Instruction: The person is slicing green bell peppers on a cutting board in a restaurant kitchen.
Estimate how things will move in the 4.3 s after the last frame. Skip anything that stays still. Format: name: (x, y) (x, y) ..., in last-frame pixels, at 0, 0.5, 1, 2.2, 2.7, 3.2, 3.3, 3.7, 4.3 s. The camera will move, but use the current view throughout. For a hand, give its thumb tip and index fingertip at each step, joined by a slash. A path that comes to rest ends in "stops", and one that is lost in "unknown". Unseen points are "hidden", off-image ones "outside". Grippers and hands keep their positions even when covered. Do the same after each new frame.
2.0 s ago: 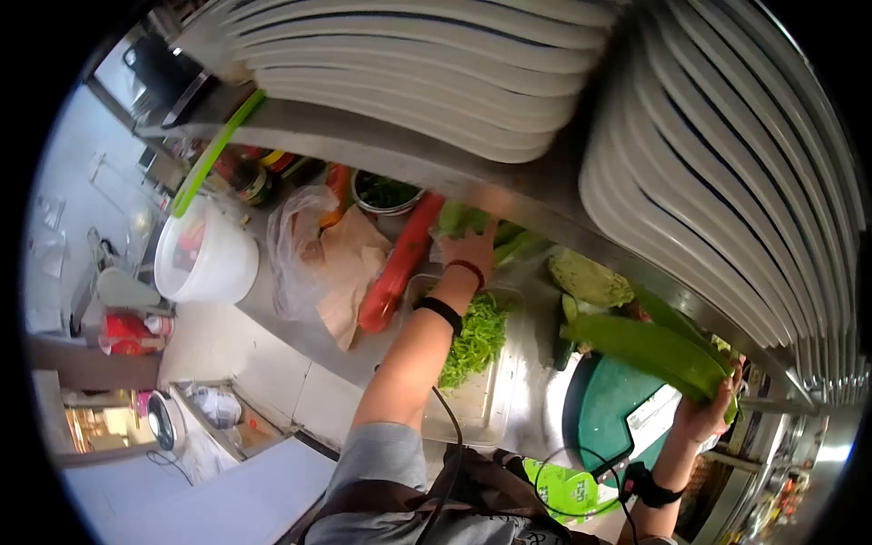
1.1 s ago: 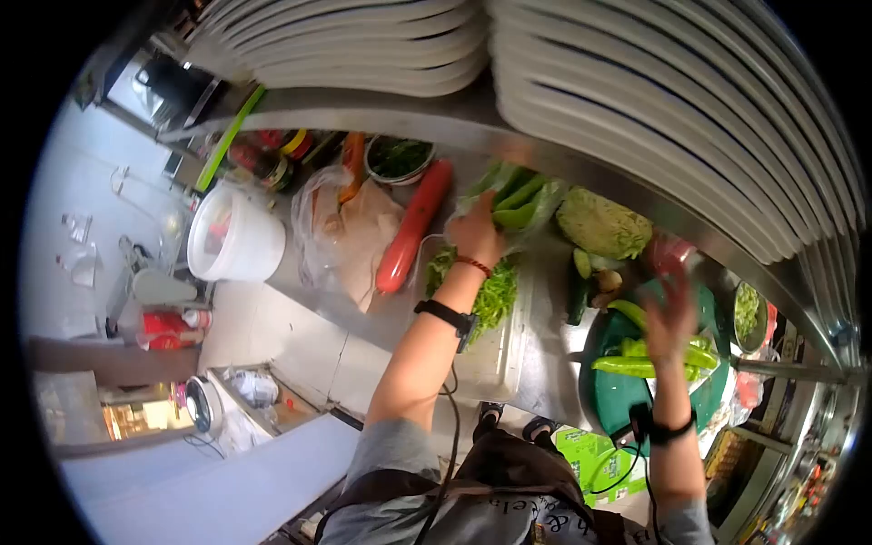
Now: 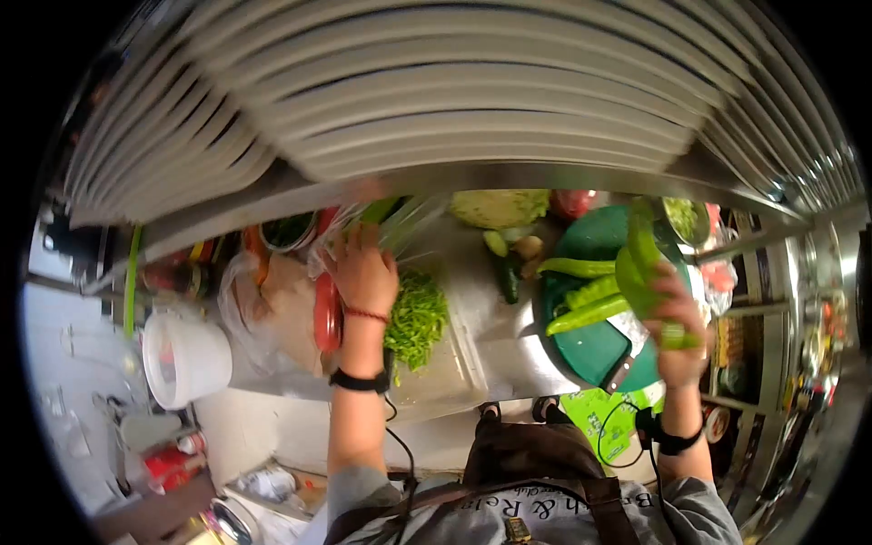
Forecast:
long green pepper: (643, 245) (591, 212) stops
long green pepper: (635, 283) (631, 230) stops
long green pepper: (579, 267) (579, 267) (579, 267) (579, 267) (579, 267) (600, 230) (539, 233) (543, 259) (572, 280)
long green pepper: (593, 292) (629, 287) (632, 284) (664, 310) (667, 312) (677, 323) stops
long green pepper: (589, 313) (633, 302) (630, 305) (663, 328) (665, 329) (665, 344) stops
steel cleaver: (628, 324) (655, 306) (682, 321) (699, 334) (670, 329) (672, 328) (672, 327) (671, 328) (686, 319)
clear plastic bag of green peppers: (387, 222) (421, 223) stops
left hand: (386, 249)/(372, 229) (620, 317)/(629, 274) (618, 322)/(634, 292) (645, 337)/(655, 319) (641, 339)/(652, 322) (648, 263)/(655, 236) (653, 267)/(650, 239) (644, 291)/(638, 279) (619, 289)/(641, 284)
right hand: (642, 325)/(649, 301) (625, 367)/(656, 339) (684, 376)/(683, 359) (701, 399)/(708, 393) (670, 385)/(675, 380) (676, 382)/(683, 376) (678, 381)/(683, 377) (679, 381)/(682, 376) (695, 381)/(699, 375)

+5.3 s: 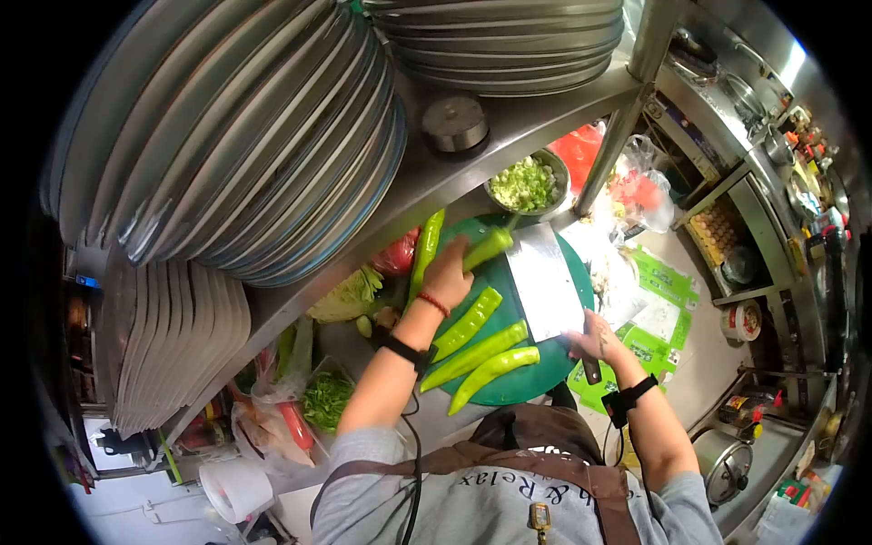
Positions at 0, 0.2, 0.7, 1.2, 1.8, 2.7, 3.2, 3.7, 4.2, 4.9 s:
long green pepper: (426, 248) (426, 248) (426, 248) (426, 248) (430, 240) (477, 375) (478, 427) (515, 376) (382, 330) (408, 277)
long green pepper: (480, 252) (493, 296) (519, 389) (500, 360) (426, 307) stops
long green pepper: (477, 354) (477, 354) (477, 354) (477, 354) (477, 354) (477, 354) (477, 354) (477, 354) (477, 354) (489, 336)
long green pepper: (489, 371) (489, 371) (489, 371) (489, 371) (489, 371) (489, 371) (489, 371) (489, 371) (489, 371) (502, 352)
left hand: (472, 270)/(471, 243) (495, 309)/(500, 279) (540, 396)/(537, 381) (530, 354)/(518, 345) (429, 259)/(413, 234) (475, 395)/(478, 361) (504, 443)/(499, 426) (509, 388)/(516, 374) (458, 308)/(448, 299) (502, 370)/(495, 317)
right hand: (565, 334)/(572, 323) (567, 293)/(577, 269) (555, 392)/(561, 383) (532, 359)/(542, 351) (621, 242)/(622, 210) (480, 392)/(500, 363) (512, 448)/(525, 436) (529, 392)/(539, 402) (607, 309)/(606, 323) (593, 338)/(592, 325)

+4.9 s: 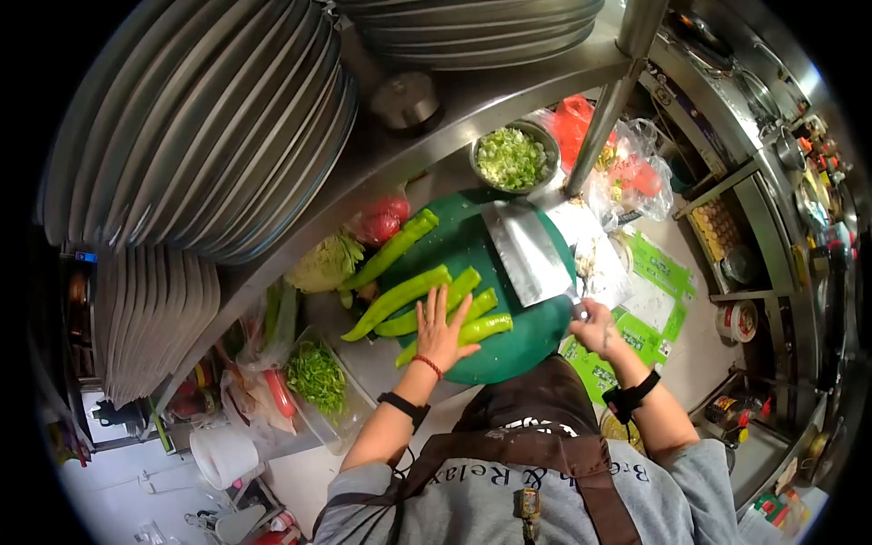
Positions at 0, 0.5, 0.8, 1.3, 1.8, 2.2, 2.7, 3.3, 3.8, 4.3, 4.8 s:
long green pepper: (391, 249) (391, 249) (391, 249) (391, 249) (391, 249) (391, 249) (388, 251) (420, 268) (412, 270) stops
long green pepper: (395, 297) (395, 297) (395, 297) (395, 297) (395, 297) (404, 287) (441, 287) stops
long green pepper: (443, 302) (430, 301) (430, 301) (430, 301) (478, 292) (473, 304) stops
long green pepper: (463, 313) (443, 320) (443, 320) (443, 320) (499, 307) (474, 340) (474, 340) (474, 340) (474, 340) (474, 340) (487, 325)
long green pepper: (477, 331) (449, 339) (449, 339) (449, 339) (506, 329) (478, 366) (478, 366) (478, 366) (478, 366) (478, 366) (526, 325)
steel cleaver: (526, 252) (597, 293) (579, 288) (710, 192) (593, 263) (495, 306) (470, 306) (527, 316) (480, 277) (421, 312) (529, 244)
green pepper stem ends: hidden (528, 263) (565, 251) hidden hidden hidden hidden hidden hidden hidden hidden
left hand: (476, 349)/(470, 295) (544, 264)/(517, 230) (582, 259)/(571, 242) (566, 290)/(543, 244) (497, 349)/(476, 300) (383, 318)/(384, 294) (360, 286)/(357, 266) (390, 294)/(391, 273) (356, 323)/(347, 304) (318, 386)/(309, 373) (512, 354)/(522, 332)
right hand: (571, 324)/(572, 311) (600, 373)/(609, 363) (588, 363)/(597, 356) (731, 258)/(724, 255) (617, 379)/(622, 339) (554, 380)/(536, 344) (536, 388)/(509, 349) (564, 398)/(551, 360) (535, 352)/(510, 309) (508, 382)/(468, 345) (585, 335)/(585, 292)

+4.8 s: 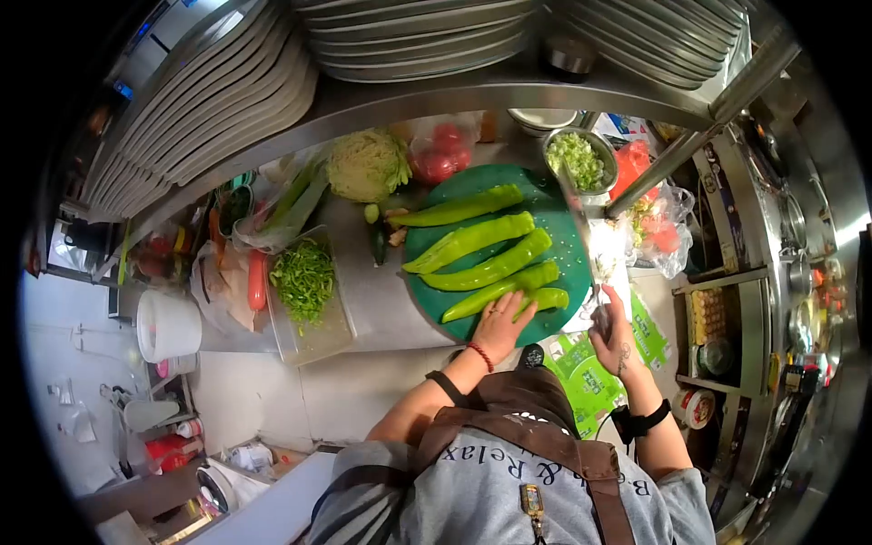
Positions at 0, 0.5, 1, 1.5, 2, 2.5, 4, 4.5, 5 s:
long green pepper: (499, 290) (497, 299) (474, 316) (470, 315) (467, 316) (468, 313) (458, 307) (460, 307) (467, 309)
steel cleaver: (578, 225) (583, 299) (514, 300) (487, 296) (486, 300) (489, 302) (488, 291) (493, 292) (495, 289)
left hand: (517, 322)/(534, 304) (490, 311)/(512, 290) (488, 329)/(497, 316) (486, 327)/(490, 319) (487, 326)/(490, 318) (487, 324)/(487, 317) (481, 312)/(484, 306) (478, 314)/(483, 307) (463, 314)/(474, 303)
right hand: (595, 324)/(610, 283) (631, 334)/(632, 335) (583, 316)/(577, 307) (571, 315)/(564, 307) (556, 327)/(552, 316) (565, 329)/(562, 317) (552, 324)/(550, 313) (553, 332)/(554, 323) (554, 319)/(557, 313)

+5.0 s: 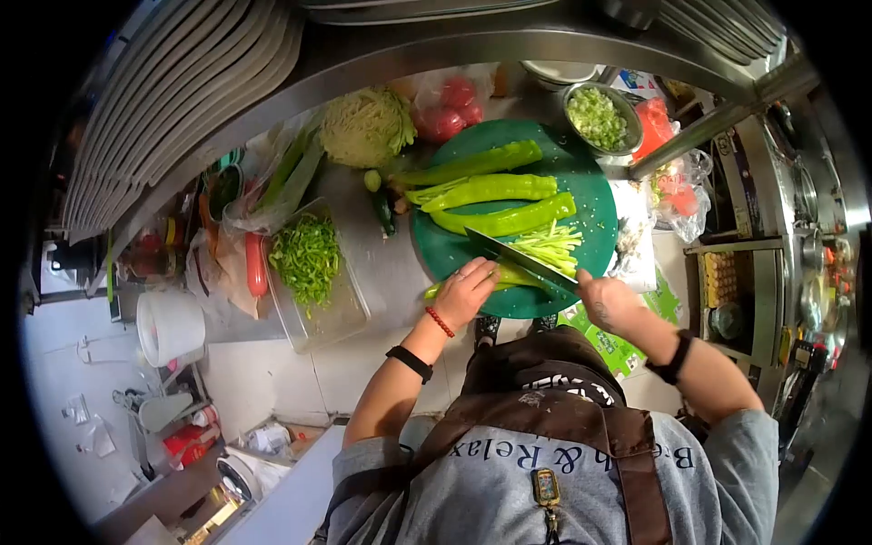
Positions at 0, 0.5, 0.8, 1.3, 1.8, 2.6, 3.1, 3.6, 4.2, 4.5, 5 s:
long green pepper: (488, 279) (497, 283) (498, 282) (477, 283) (499, 266) (485, 258) (481, 255) (493, 253) (500, 268) stops
steel cleaver: (520, 260) (507, 264) (503, 255) (501, 266) (521, 248) (501, 244) (489, 250) (494, 233) (508, 250) (500, 253) (484, 253)
left hand: (487, 288)/(498, 276) (488, 287)/(494, 281) (488, 285)/(493, 279) (488, 291)/(496, 280) (489, 284)/(507, 271) (480, 277)/(483, 265) (481, 276)/(482, 260) (473, 257)/(475, 244) (479, 268)/(484, 258) (477, 272)/(481, 264) (474, 274)/(481, 266)
right hand: (586, 293)/(588, 286) (570, 295)/(565, 281) (570, 294)/(566, 279) (564, 309)/(567, 297) (583, 276)/(590, 270) (564, 270)/(570, 262) (560, 279)/(558, 271) (562, 259)/(568, 251) (571, 279)/(573, 275) (570, 285)/(571, 278) (558, 274)/(556, 266)

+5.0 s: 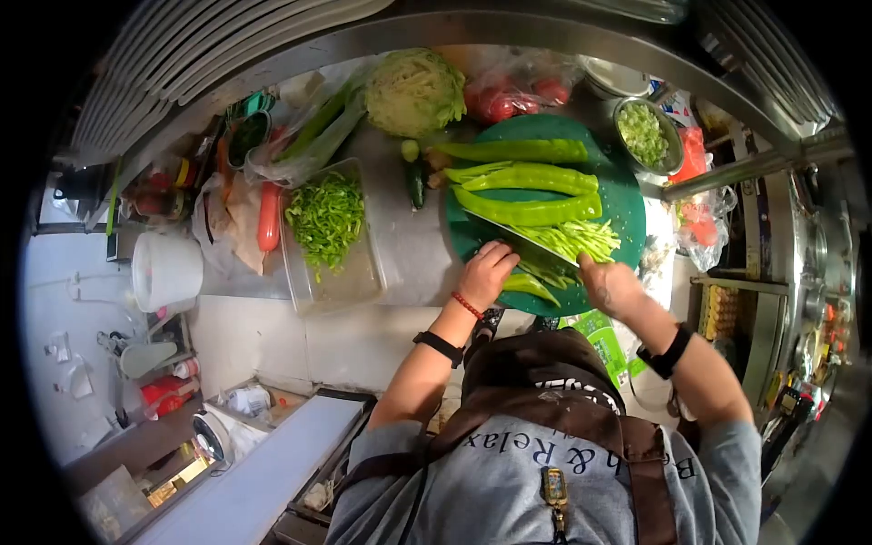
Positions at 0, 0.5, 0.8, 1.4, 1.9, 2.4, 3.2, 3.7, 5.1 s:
steel cleaver: (522, 244) (526, 251) (526, 256) (530, 254) (519, 253) (532, 267) (537, 247) (530, 271) (510, 264)
left hand: (507, 264)/(515, 256) (509, 269)/(514, 263) (511, 269)/(513, 268) (511, 269)/(514, 266) (511, 279)/(518, 271) (515, 280)/(517, 278) (506, 293)/(519, 276) (504, 290)/(509, 281) (511, 286)/(516, 282)
right hand: (592, 279)/(591, 270) (586, 292)/(594, 286) (597, 298)/(594, 286) (589, 296)/(594, 288) (590, 284)/(588, 275) (600, 309)/(601, 301) (598, 281)/(601, 275) (591, 309)/(593, 302) (587, 298)/(583, 285)

